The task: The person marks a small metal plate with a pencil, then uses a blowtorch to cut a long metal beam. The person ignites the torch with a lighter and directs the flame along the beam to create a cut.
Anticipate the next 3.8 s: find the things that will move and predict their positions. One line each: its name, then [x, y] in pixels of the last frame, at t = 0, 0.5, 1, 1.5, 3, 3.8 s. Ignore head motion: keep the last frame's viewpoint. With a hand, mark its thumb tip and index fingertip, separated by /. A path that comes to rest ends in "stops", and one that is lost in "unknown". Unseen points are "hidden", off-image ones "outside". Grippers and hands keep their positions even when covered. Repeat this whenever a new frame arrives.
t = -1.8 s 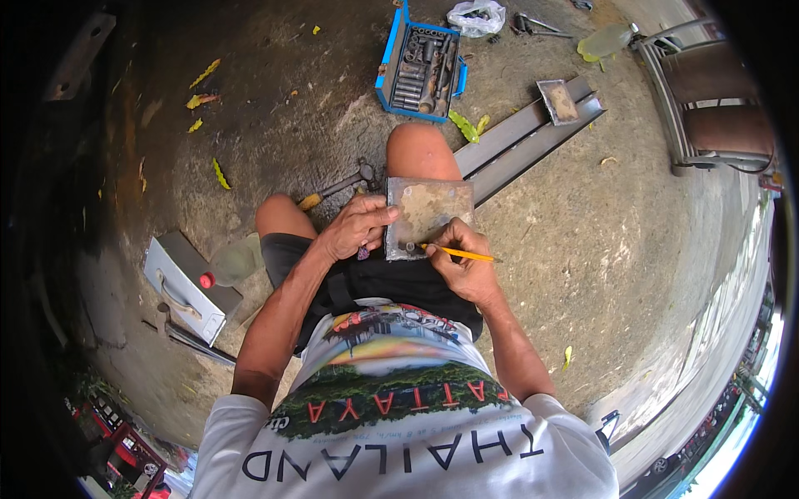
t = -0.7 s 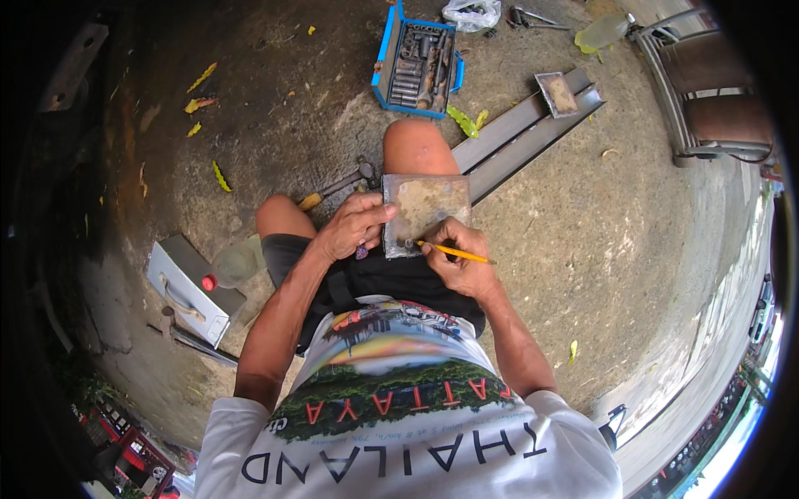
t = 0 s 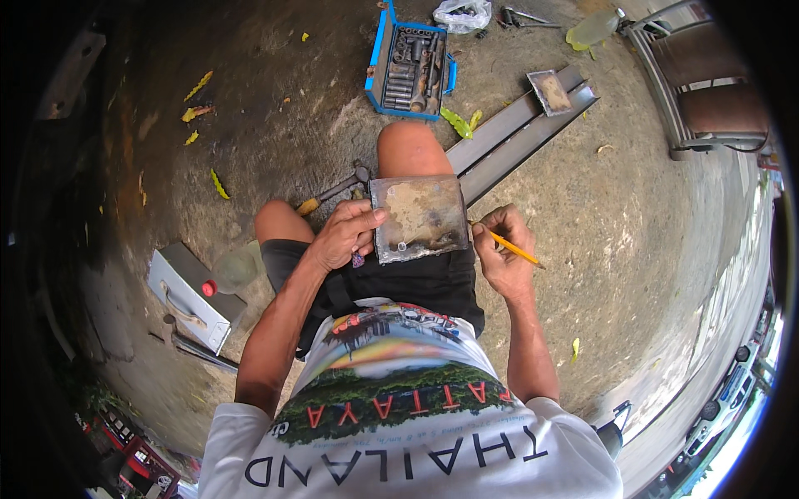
small rusty metal plate: [419, 218] [397, 234] [391, 242] [392, 243] [388, 233] [388, 233]
yellow pencil: [509, 246] [488, 230] [458, 219] [456, 214] [478, 237] [457, 253]
purple patterned lighter: [357, 259] [336, 282] [335, 289] [337, 289] [332, 277] [334, 277]
left hand: [381, 210]/[386, 223] [354, 234]/[354, 252] [355, 241]/[354, 261] [357, 241]/[356, 259] [346, 221]/[356, 231] [347, 223]/[360, 225]
right hand: [479, 227]/[486, 229] [454, 216]/[460, 221] [422, 211]/[430, 218] [417, 212]/[426, 221] [447, 245]/[448, 242] [433, 259]/[438, 256]

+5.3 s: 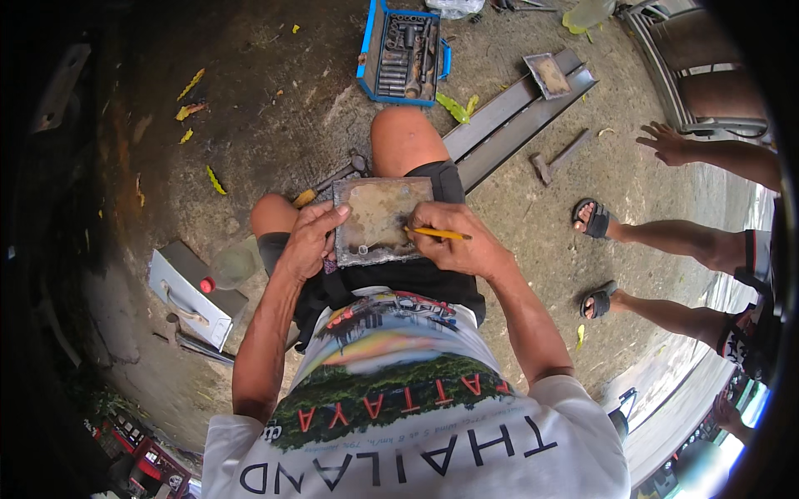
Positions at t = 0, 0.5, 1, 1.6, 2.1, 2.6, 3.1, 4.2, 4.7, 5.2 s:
small rusty metal plate: [383, 221] [349, 193] [250, 153] [330, 158] [357, 158] [405, 174] [408, 178] [377, 175] [339, 154] [320, 154]
yellow pencil: [438, 233] [553, 205] [563, 224] [553, 242] [585, 240] [592, 282] [582, 271] [584, 198] [521, 208] [551, 204]
purple patterned lighter: [330, 266] [303, 259] [245, 211] [330, 196] [357, 207] [413, 237] [415, 239] hidden hidden hidden
left hand: [345, 204]/[354, 216] [282, 190]/[296, 192] [226, 153]/[228, 171] [312, 154]/[317, 162] [344, 160]/[350, 169] [396, 188]/[405, 197] [404, 197]/[412, 207] [375, 167]/[389, 187] [332, 159]/[346, 170] [320, 148]/[325, 161]
right hand: [420, 236]/[430, 232] [524, 195]/[520, 195] [535, 205]/[532, 212] [528, 225]/[510, 239] [560, 214]/[543, 223] [565, 252]/[550, 258] [539, 239]/[530, 246] [532, 175]/[524, 183] [465, 194]/[467, 209] [515, 190]/[511, 200]

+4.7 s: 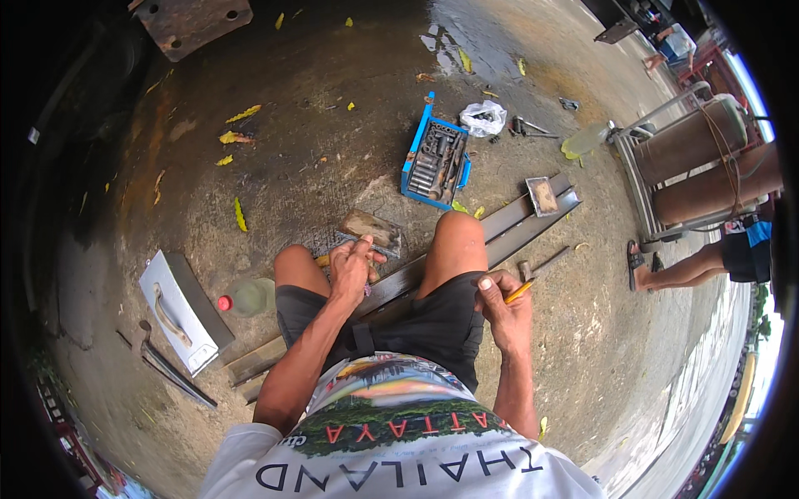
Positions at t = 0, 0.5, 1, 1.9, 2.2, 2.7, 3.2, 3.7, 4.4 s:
small rusty metal plate: [372, 233] [353, 229] [373, 222] [383, 228] [382, 226] [379, 223] [380, 233] stops
yellow pencil: [518, 292] [536, 294] [551, 313] [561, 319] [561, 321] [559, 320] [555, 314] [552, 318] [560, 335]
left hand: [366, 236]/[374, 248] [351, 224]/[352, 236] [374, 218]/[370, 231] [358, 226]/[357, 234] [358, 224]/[357, 229] [355, 229]/[350, 219] [358, 242]/[354, 237] [363, 249]/[356, 250] [361, 242]/[356, 244]
right hand: [480, 279]/[477, 291] [511, 282]/[505, 291] [526, 299]/[519, 304] [539, 306]/[531, 312] [538, 308]/[530, 314] [536, 308]/[528, 315] [532, 303]/[524, 312] [530, 308]/[523, 316] [539, 322]/[531, 329]

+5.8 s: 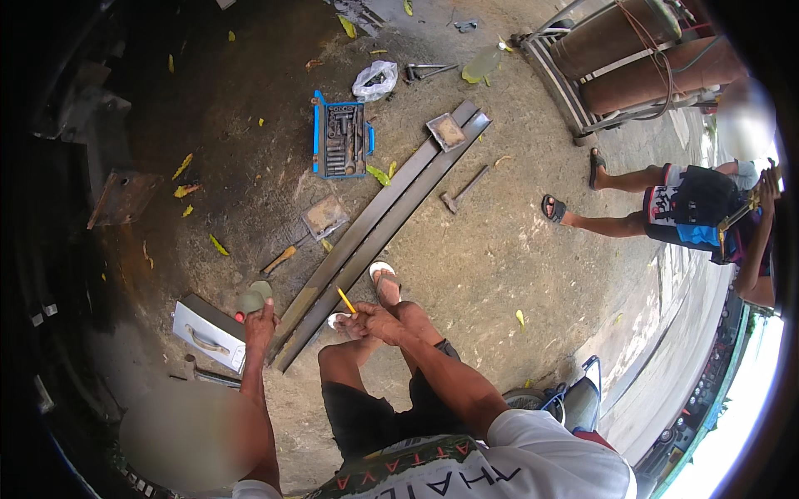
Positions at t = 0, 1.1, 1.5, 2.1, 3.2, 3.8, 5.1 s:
yellow pencil: [347, 302] [431, 294] [375, 310] [114, 244] hidden hidden hidden
brass cutting torch: hidden [599, 214] [631, 207] [596, 232] [511, 197] [527, 202] [543, 231]
left hand: [269, 298]/[275, 325] [460, 305]/[445, 303] [402, 314]/[402, 315] [124, 253]/[150, 250] unknown
right hand: [355, 313]/[346, 313] [613, 222]/[613, 200] [647, 209]/[648, 195] [646, 228]/[646, 224] [591, 264]/[577, 244] [588, 281]/[580, 262] [573, 307]/[566, 289]

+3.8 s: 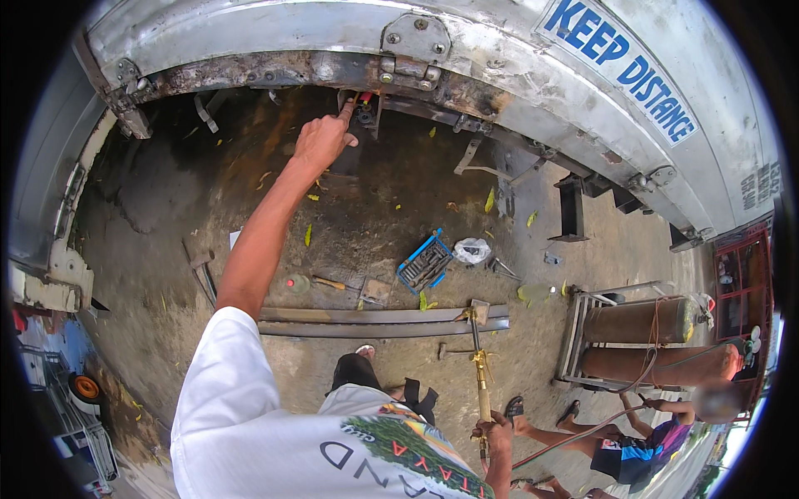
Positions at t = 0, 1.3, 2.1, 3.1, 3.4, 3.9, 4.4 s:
brass cutting torch: [481, 366] [477, 383] [503, 347] [427, 299] [419, 298] stops
pink lighter: [366, 97] hidden [337, 303] hidden hidden hidden hidden
left hand: [354, 131]/[349, 107] [333, 85]/[318, 83] [322, 295]/[318, 302] [413, 354]/[406, 342] [410, 345]/[404, 337] [411, 342]/[396, 337] [402, 335]/[389, 332]
right hand: [480, 423]/[484, 414] [463, 429]/[466, 422] [481, 406]/[489, 391] [446, 303]/[423, 297] [438, 307]/[415, 293] [433, 309]/[411, 300] [433, 305]/[408, 301]

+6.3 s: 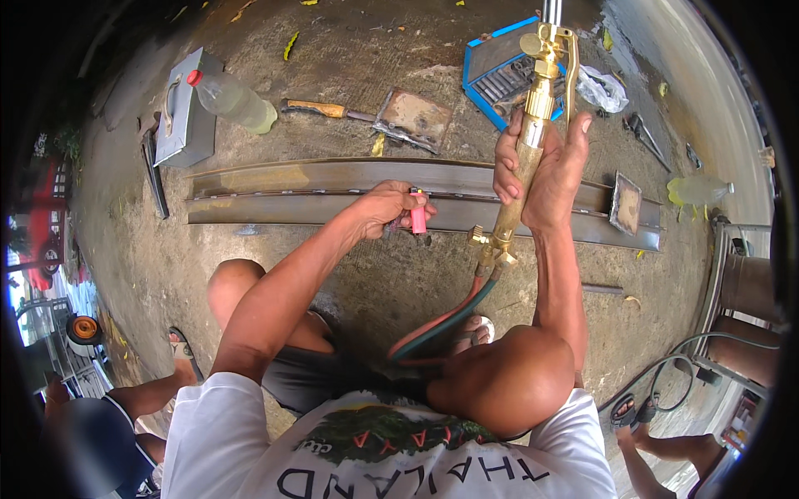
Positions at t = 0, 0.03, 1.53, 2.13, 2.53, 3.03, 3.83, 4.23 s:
brass cutting torch: [539, 102] [542, 102] [593, 125] [625, 134] [615, 128] [637, 148] [586, 124] [570, 112]
pink lighter: [418, 215] [423, 216] [419, 167] [518, 96] [518, 96] [522, 76] [530, 36] [486, 52]
purple patterned lighter: [390, 228] [396, 231] hidden hidden [465, 127] [482, 111] [517, 79] [517, 79]
left hand: [426, 195]/[427, 194] [429, 198]/[431, 199] [412, 172]/[406, 167] [500, 109]/[486, 82] [473, 124]/[477, 89] [504, 92]/[514, 83] [535, 47]/[524, 37] [522, 71]/[508, 79]
right hand: [594, 119]/[514, 130] [595, 120]/[516, 131] [636, 143]/[570, 142] [655, 167]/[593, 157] [653, 159]/[588, 149] [666, 183]/[607, 166] [627, 157]/[560, 157] [615, 138]/[547, 136]

